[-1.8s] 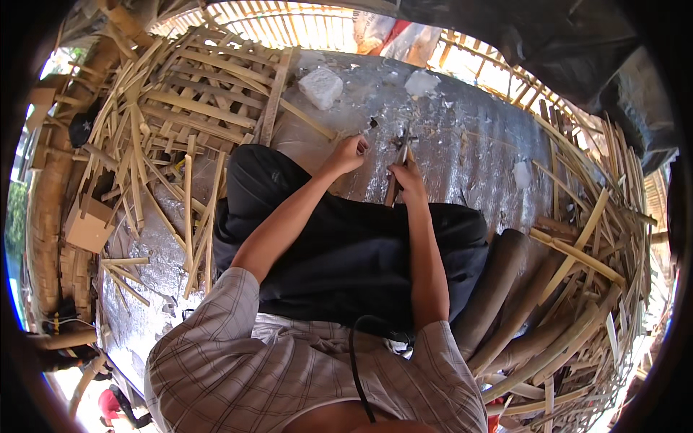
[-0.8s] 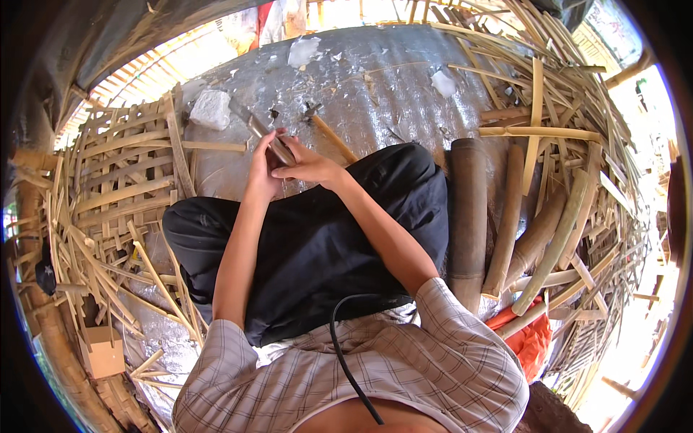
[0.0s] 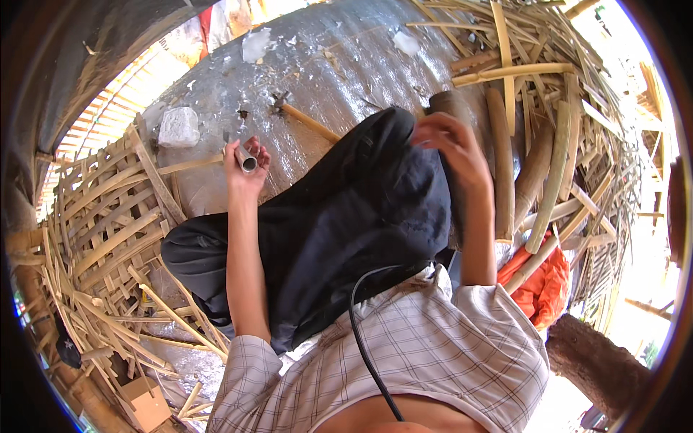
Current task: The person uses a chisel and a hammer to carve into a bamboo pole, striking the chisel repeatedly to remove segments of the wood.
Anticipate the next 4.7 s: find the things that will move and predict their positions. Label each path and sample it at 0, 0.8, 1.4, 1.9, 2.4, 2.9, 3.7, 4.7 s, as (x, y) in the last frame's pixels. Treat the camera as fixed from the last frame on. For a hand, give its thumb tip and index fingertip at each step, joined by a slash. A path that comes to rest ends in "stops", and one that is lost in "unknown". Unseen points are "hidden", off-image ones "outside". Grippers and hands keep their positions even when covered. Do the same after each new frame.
metal chisel: (240, 155) (221, 169) (224, 161) (185, 165) (205, 148) (222, 142) (215, 145) (144, 128)
pale hollow bamboo pole: (502, 165) (496, 154) outside (195, 90) (183, 92) (170, 190) (189, 94) (222, 67)
left hand: (237, 140)/(252, 139) (213, 163)/(233, 156) (223, 152)/(236, 148) (191, 160)/(203, 159) (218, 150)/(228, 149) (233, 143)/(243, 141) (230, 150)/(236, 146) (168, 162)/(155, 109)
right hand: (428, 131)/(419, 128) (484, 121)/(486, 119) (375, 31)/outside (222, 95)/(214, 57) (199, 116)/(208, 75) (225, 186)/(167, 128) (177, 58)/outside (205, 34)/outside

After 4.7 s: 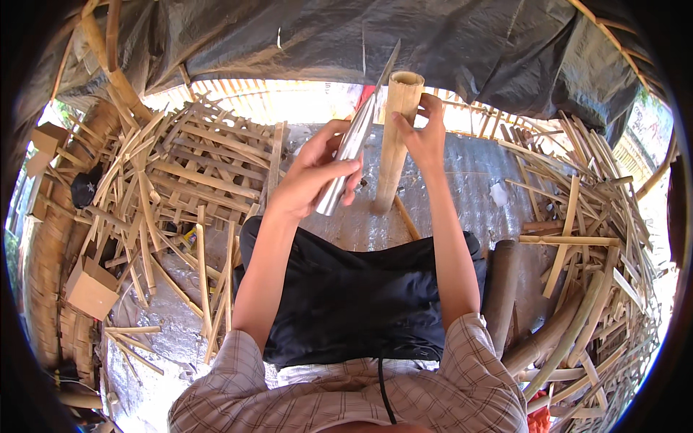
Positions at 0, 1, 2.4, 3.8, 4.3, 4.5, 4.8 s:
metal chisel: (355, 135) (362, 124) (350, 104) (335, 95) (355, 91) (367, 91) (368, 89)
wooden-handled hammer: (406, 218) (406, 218) (406, 218) (512, 36) (443, 76) (453, 76) (503, 61)
pale hollow bamboo pole: (395, 141) (404, 154) (373, 164) stops
left hand: (361, 162)/(362, 132) (362, 166)/(352, 150) (348, 128)/(340, 121) (332, 118)/(332, 106) (349, 112)/(340, 104) (356, 113)/(347, 106) (356, 112)/(347, 103)
right hand: (396, 114)/(420, 98) (391, 120)/(417, 105) (410, 220)/(415, 207) (509, 59)/(516, 90) (469, 117)/(489, 147) (481, 106)/(504, 130) (492, 92)/(507, 115)

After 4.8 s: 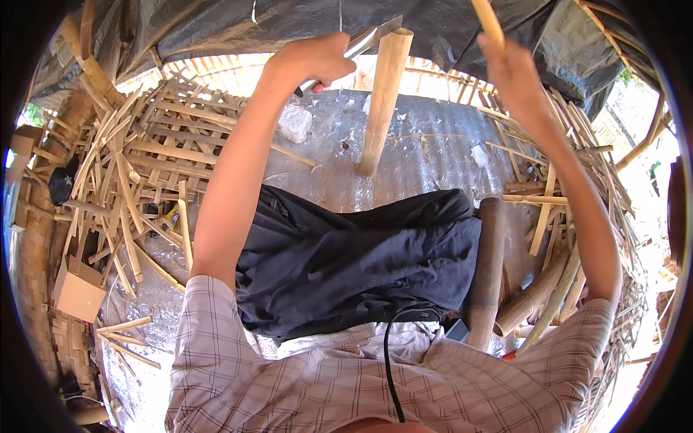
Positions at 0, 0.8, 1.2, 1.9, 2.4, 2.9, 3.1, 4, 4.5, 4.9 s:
metal chisel: (355, 47) (354, 54) (363, 62) (327, 62) (328, 66) (351, 72) (353, 71) (368, 76) (381, 80) (360, 85)
wooden-handled hammer: (488, 22) (457, 20) (436, 44) (487, 11) (485, 5) (479, 17) (436, 98) (488, 26) (491, 46) (536, 43)
pale hollow bamboo pole: (383, 101) (383, 101) (383, 101) (383, 101) (383, 101) (375, 104) (373, 107) (388, 96) (419, 94) (412, 90)
left hand: (343, 68)/(333, 61) (342, 78)/(334, 70) (345, 85)/(340, 73) (314, 83)/(309, 77) (321, 87)/(314, 81) (342, 92)/(331, 84) (338, 94)/(329, 85) (348, 97)/(342, 87) (361, 101)/(355, 89) (348, 103)/(342, 92)
right hand: (478, 49)/(490, 71) (480, 48)/(501, 79) (469, 67)/(490, 87) (475, 42)/(478, 61) (475, 43)/(482, 66) (474, 59)/(477, 78) (455, 121)/(471, 129) (478, 84)/(483, 94) (477, 110)/(485, 121) (502, 92)/(503, 114)

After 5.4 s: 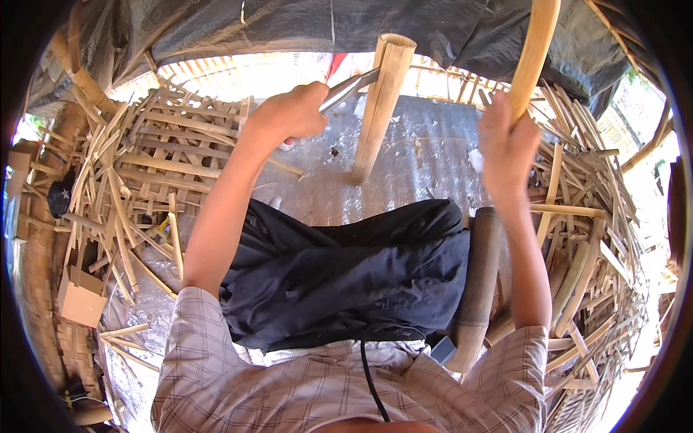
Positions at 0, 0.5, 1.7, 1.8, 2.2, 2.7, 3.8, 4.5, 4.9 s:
metal chisel: (336, 96) (325, 97) (347, 138) (362, 155) (338, 150) (338, 151) (365, 165) (382, 171) (388, 174)
wooden-handled hammer: (534, 56) (540, 43) (404, 194) (396, 206) (425, 188) (445, 137) (411, 147) (491, 159) (500, 160)
pale hollow bamboo pole: (379, 108) (367, 105) (383, 101) (385, 110) (344, 96) (327, 102) (351, 110) (370, 113) (377, 115)
left hand: (317, 119)/(310, 108) (309, 121)/(304, 110) (347, 144)/(366, 141) (360, 156)/(378, 152) (345, 151)/(351, 148) (351, 155)/(354, 152) (383, 179)/(383, 179) (397, 187)/(395, 185) (404, 193)/(401, 190)
right hand: (476, 107)/(479, 124) (485, 101)/(481, 122) (384, 227)/(389, 232) (382, 238)/(385, 240) (420, 227)/(416, 240) (437, 171)/(419, 197) (430, 184)/(423, 212) (442, 191)/(438, 216) (455, 197)/(448, 218)

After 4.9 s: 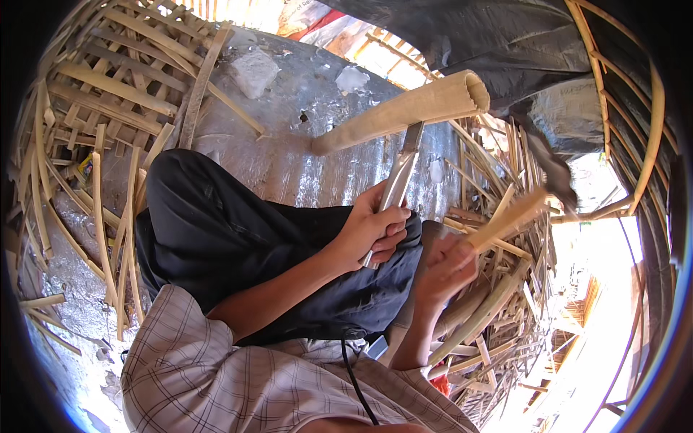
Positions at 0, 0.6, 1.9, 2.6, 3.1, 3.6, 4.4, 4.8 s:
metal chisel: (396, 186) (386, 178) (380, 178) (379, 179) (367, 171) (358, 162) (369, 173) (371, 178)
wooden-handled hammer: (507, 220) (458, 183) (459, 181) (451, 195) (418, 169) (426, 173) (398, 160) (398, 170)
pale hollow bamboo pole: (398, 113) (391, 103) (391, 100) (396, 102) (382, 91) (364, 79) (391, 95) (397, 103)
left hand: (409, 213)/(404, 207) (401, 202)/(398, 200) (396, 199)/(392, 197) (394, 198)/(390, 196) (386, 192)/(382, 189) (377, 185)/(372, 182) (385, 196)/(380, 192) (387, 198)/(383, 195)
right hand: (457, 234)/(438, 247) (452, 229)/(435, 253) (451, 226)/(435, 246) (441, 218)/(423, 232) (429, 213)/(424, 236) (433, 214)/(431, 229) (416, 204)/(421, 215) (421, 206)/(425, 219)

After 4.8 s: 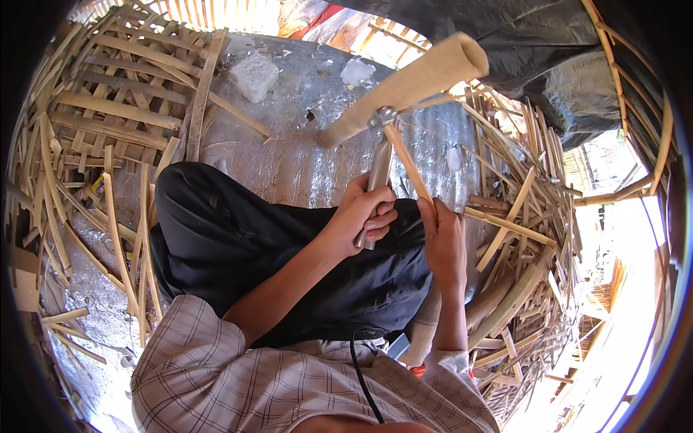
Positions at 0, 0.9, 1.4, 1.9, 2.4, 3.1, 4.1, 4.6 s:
metal chisel: (379, 173) (371, 168) (366, 167) (364, 172) (368, 174) (358, 178) (343, 169) (345, 165)
wooden-handled hammer: (407, 162) (411, 158) (420, 155) (438, 151) (467, 146) (382, 159) (391, 145) (365, 187)
pale hollow bamboo pole: (398, 92) (389, 83) (384, 77) (385, 84) (395, 90) (388, 89) (379, 77) (376, 65)
left hand: (397, 194)/(393, 191) (387, 186)/(380, 182) (383, 186)/(377, 183) (382, 187)/(377, 183) (384, 191)/(376, 188) (371, 185)/(368, 184) (354, 174)/(349, 177) (358, 171)/(351, 174)
right hand: (433, 200)/(439, 213) (425, 194)/(428, 210) (440, 197)/(438, 220) (443, 197)/(435, 217) (443, 195)/(432, 213) (402, 186)/(405, 202) (399, 179)/(394, 193) (367, 189)/(374, 202)

